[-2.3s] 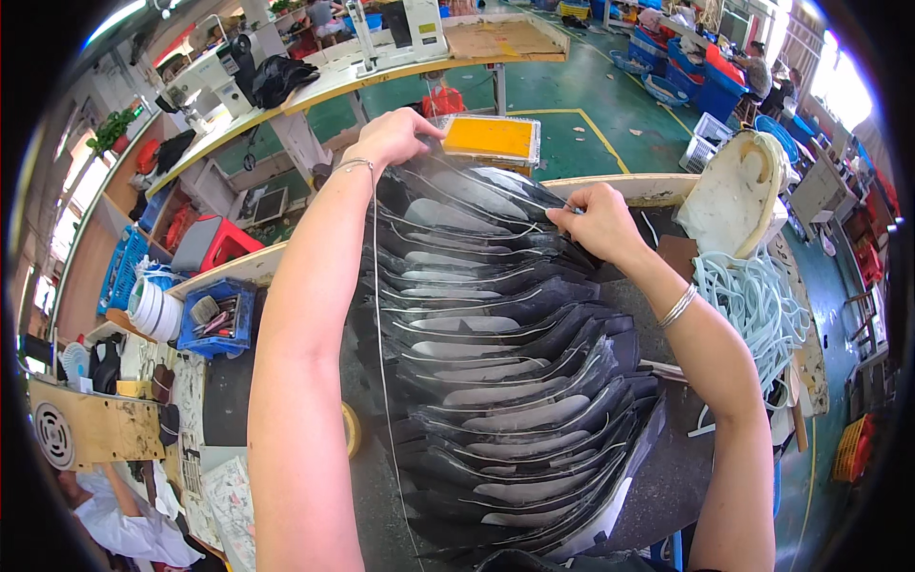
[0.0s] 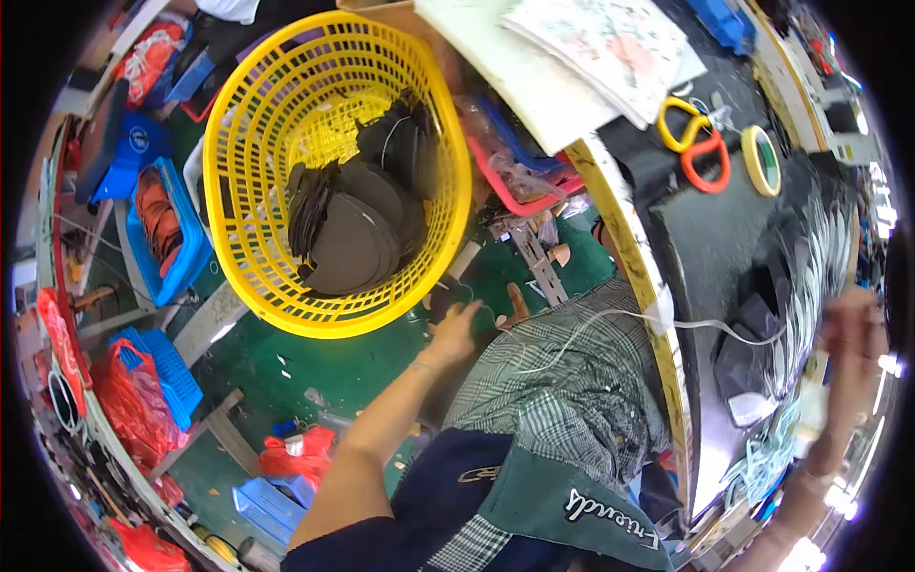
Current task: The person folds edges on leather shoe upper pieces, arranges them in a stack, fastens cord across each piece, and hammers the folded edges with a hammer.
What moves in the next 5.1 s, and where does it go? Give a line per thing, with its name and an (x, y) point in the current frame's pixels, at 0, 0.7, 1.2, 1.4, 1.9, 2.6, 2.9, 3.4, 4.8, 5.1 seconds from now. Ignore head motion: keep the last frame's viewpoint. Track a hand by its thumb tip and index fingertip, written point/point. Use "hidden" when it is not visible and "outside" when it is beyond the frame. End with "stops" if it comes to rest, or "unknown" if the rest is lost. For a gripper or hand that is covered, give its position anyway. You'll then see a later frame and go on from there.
yellow plastic basket: (337, 174) (344, 193) (351, 192) (325, 176) (294, 176) stops
spool of white cord: hidden hidden hidden hidden hidden hidden hidden hidden (512, 266) (403, 83)
length of white cord: (686, 325) (643, 283) (644, 301) (648, 301) (614, 278) (583, 278) hidden hidden hidden (657, 296)
small metal thread snips: hidden (508, 135) (566, 159) (566, 158) (599, 134) hidden hidden hidden hidden (640, 130)
left hand: (478, 319)/(478, 304) (326, 332)/(332, 329) (404, 325)/(408, 302) (349, 293)/(357, 274) (339, 335)/(354, 318) (526, 288)/(522, 282) (551, 299)/(548, 293) (550, 308)/(548, 296) (522, 256)/(513, 239) (464, 55)/(429, 6)
right hand: (859, 329)/(855, 316) (528, 169)/(522, 145) (560, 141)/(565, 129) (558, 140)/(563, 128) (580, 103)/(579, 95) (736, 195)/(741, 163) (714, 142)/(720, 125) (689, 98)/(687, 80) (575, 130)/(576, 115) (649, 140)/(648, 113)

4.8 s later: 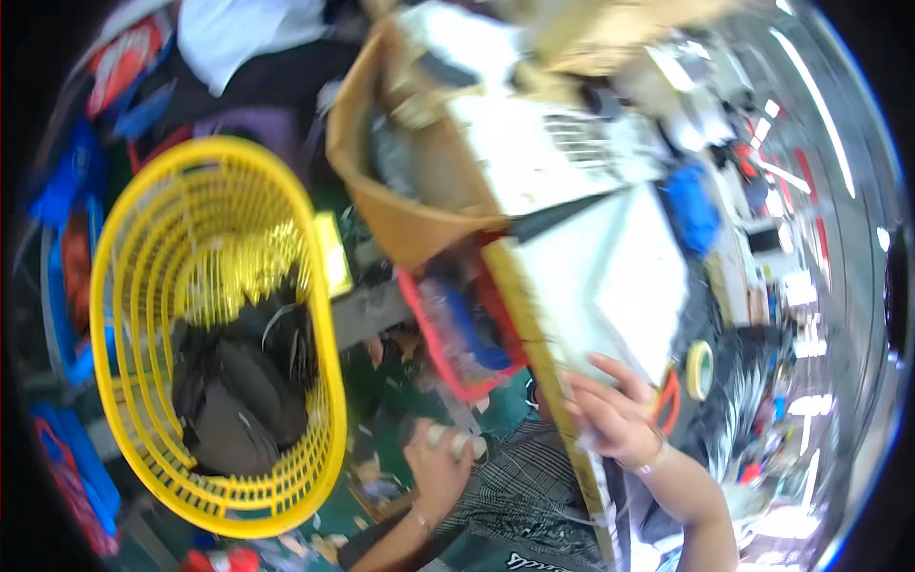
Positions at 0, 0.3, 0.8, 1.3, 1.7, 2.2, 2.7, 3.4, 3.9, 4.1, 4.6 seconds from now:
spool of white cord: (450, 442) (433, 364) (717, 259) stops
length of white cord: hidden (620, 540) (723, 517) (755, 465) (764, 442) (730, 394) (726, 391) (709, 360) (755, 407) (759, 398) (736, 358)
small metal thread snips: hidden (639, 442) (738, 521) (754, 505) (763, 468) (733, 422) (737, 422) (746, 368) (749, 446) (747, 438) (752, 415)
left hand: (472, 451)/(464, 436) (565, 457)/(585, 456) (760, 475)/(770, 447) (773, 455)/(787, 424) (771, 424)/(764, 423) (733, 368)/(729, 358) (725, 348)/(726, 335) (741, 359)/(739, 355) (766, 375)/(764, 370) (769, 368)/(768, 361) (754, 376)/(758, 359)
right hand: (572, 406)/(578, 397) (639, 440)/(651, 436) (733, 519)/(741, 516) (754, 503)/(749, 505) (761, 461)/(752, 467) (731, 421)/(724, 429) (733, 419)/(734, 423) (741, 380)/(742, 377) (746, 440)/(739, 444) (746, 433)/(741, 436) (751, 412)/(745, 414)

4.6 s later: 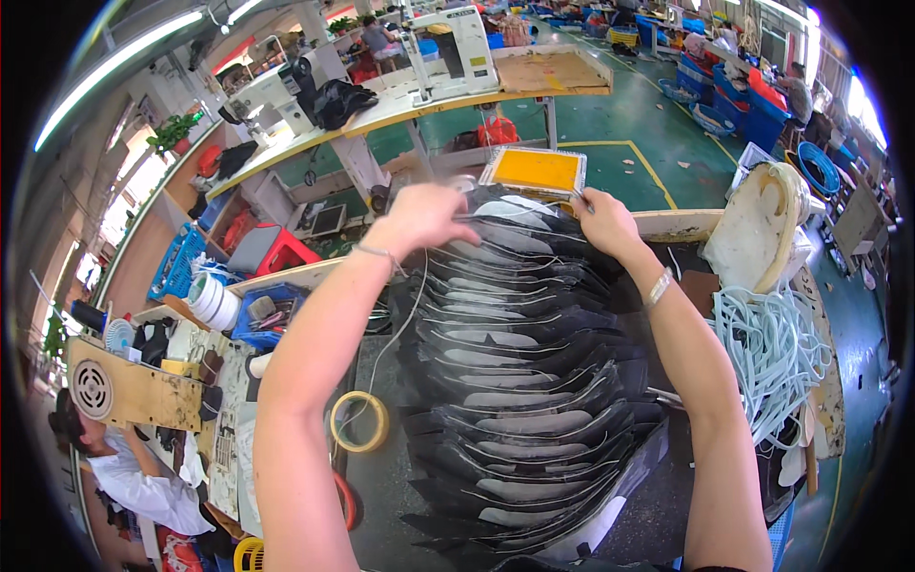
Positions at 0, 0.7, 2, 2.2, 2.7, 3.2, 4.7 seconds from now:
length of white cord: (417, 293) (389, 319) (515, 462) (515, 449) (525, 426) (436, 442) (511, 394)
small metal thread snips: (582, 197) hidden (663, 418) (651, 404) (641, 358) (441, 441) (597, 348)
bunch of black leather uppers: (515, 214) (546, 117) (518, 456) stops
left hand: (473, 234)/(458, 215) (408, 202)/(409, 202) (418, 467)/(414, 461) (425, 449)/(420, 445) (448, 434)/(444, 433) (428, 446)/(433, 442) (447, 408)/(450, 403)
right hand: (571, 205)/(579, 209) (609, 60)/(619, 67) (623, 439)/(641, 438) (615, 424)/(634, 419) (614, 385)/(647, 349) (461, 443)/(469, 429) (592, 375)/(621, 366)

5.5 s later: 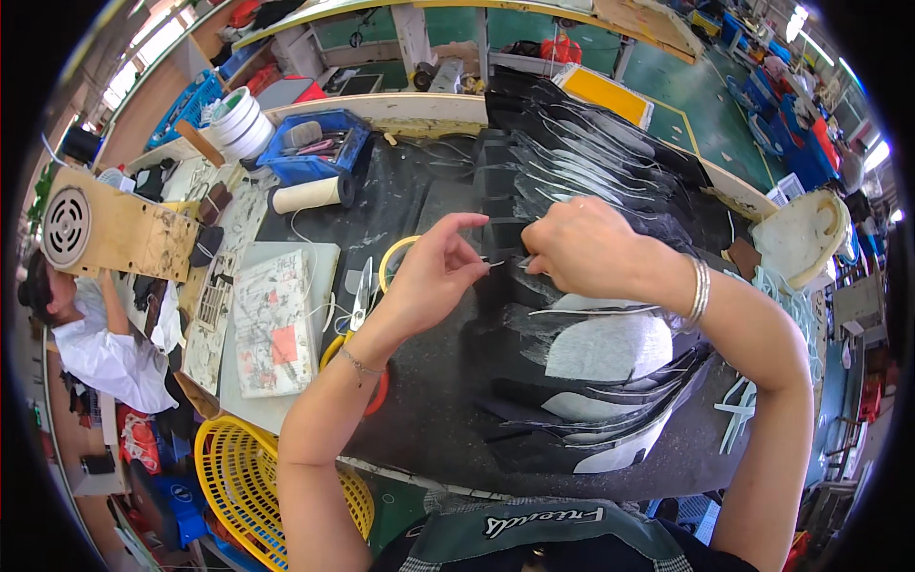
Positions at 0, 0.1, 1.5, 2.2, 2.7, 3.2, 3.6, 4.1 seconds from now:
length of white cord: (495, 265) (475, 263) (374, 286) hidden hidden hidden hidden hidden
small metal thread snips: (526, 262) (524, 238) hidden (698, 239) (729, 342) (650, 344) hidden hidden
metal hammer: (729, 343) (729, 343) (729, 343) hidden hidden hidden hidden (735, 299)
black leather upper with white patch: hidden hidden hidden hidden hidden (598, 365) (636, 562) (597, 501)
black leather upper with white patch: (618, 450) (618, 450) (618, 450) (614, 352) (602, 395) stops
bunch of black leather uppers: (603, 336) (603, 336) (603, 336) (604, 227) hidden hidden hidden hidden
left hand: (481, 271)/(485, 225) (469, 274)/(473, 230) (377, 333)/(367, 299) (540, 348)/(611, 327) (614, 452)/(649, 430) (589, 387)/(564, 366) (586, 557)/(562, 549) (643, 477)/(641, 460)
right hand: (534, 270)/(549, 254) (527, 251)/(539, 234) (698, 285)/(699, 261) (680, 246)/(686, 227) (707, 373)/(713, 346) (636, 364)/(644, 339) (673, 278)/(679, 240) (741, 307)/(746, 287)

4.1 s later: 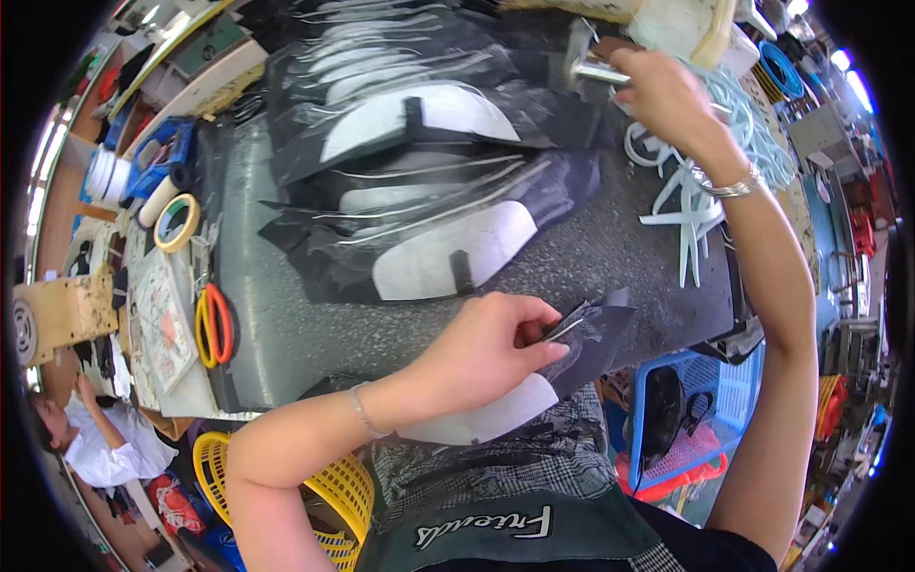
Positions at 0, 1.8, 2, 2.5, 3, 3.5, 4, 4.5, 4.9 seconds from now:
metal hammer: (592, 69) (624, 373) (628, 378) (674, 309) (663, 301) (623, 353) (594, 395) (628, 303) (585, 356)
black leather upper with white patch: (503, 398) (549, 376) (538, 386) (557, 335) (559, 335) (525, 358) (492, 382) (515, 346) (515, 343)
left hand: (560, 347)/(555, 324) (531, 361)/(540, 340) (505, 376)/(517, 357) (533, 325)/(547, 288) (504, 348)/(542, 314) (482, 360)/(513, 327) (452, 398)/(459, 379) (455, 373)/(470, 353) (436, 382)/(445, 361)
right hand: (628, 92)/(624, 69) (629, 359)/(650, 343) (625, 360)/(640, 345) (672, 326)/(668, 294) (661, 319)/(658, 280) (620, 351)/(611, 329) (572, 392)/(566, 373) (598, 344)/(597, 323) (566, 383)/(565, 363)

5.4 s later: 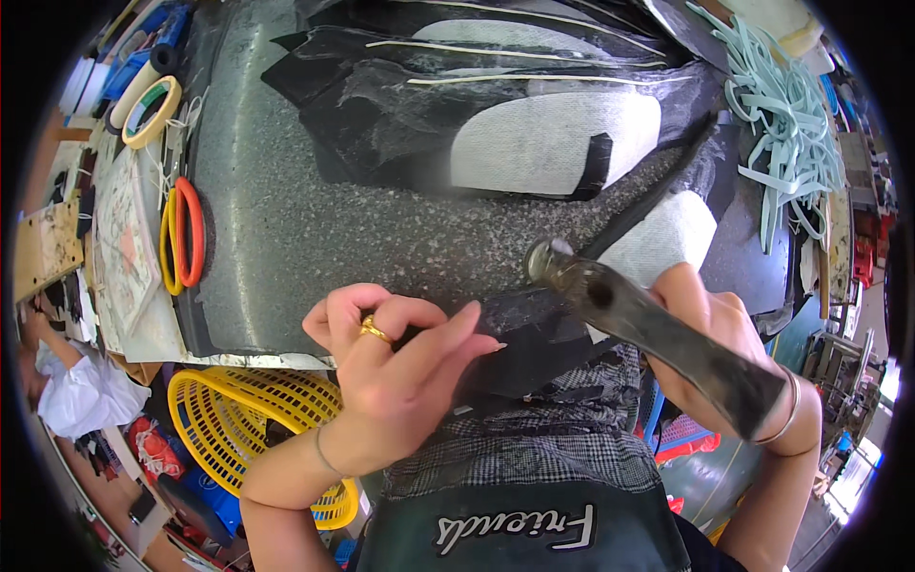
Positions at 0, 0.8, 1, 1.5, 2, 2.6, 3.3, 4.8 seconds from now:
metal hammer: (650, 329) (685, 303) (753, 222) (829, 153) (793, 213) (737, 279) (762, 294) (721, 305)
black leather upper with white patch: (629, 272) (644, 262) (656, 280) (152, 155) stops
black leather upper with white patch: (550, 143) (550, 143) (550, 143) (550, 143) (745, 191) (556, 322) (546, 342) (578, 358)
left hand: (470, 348)/(472, 313) (487, 357)/(492, 335) (586, 344)/(611, 288) (245, 165)/(195, 56) unknown
right hand: (641, 332)/(643, 312) (681, 312)/(686, 305) (717, 279)/(736, 276) (798, 182)/(805, 184) (744, 181)/(756, 162) (715, 301)/(722, 269) (732, 319)/(738, 290) (728, 287)/(735, 279)

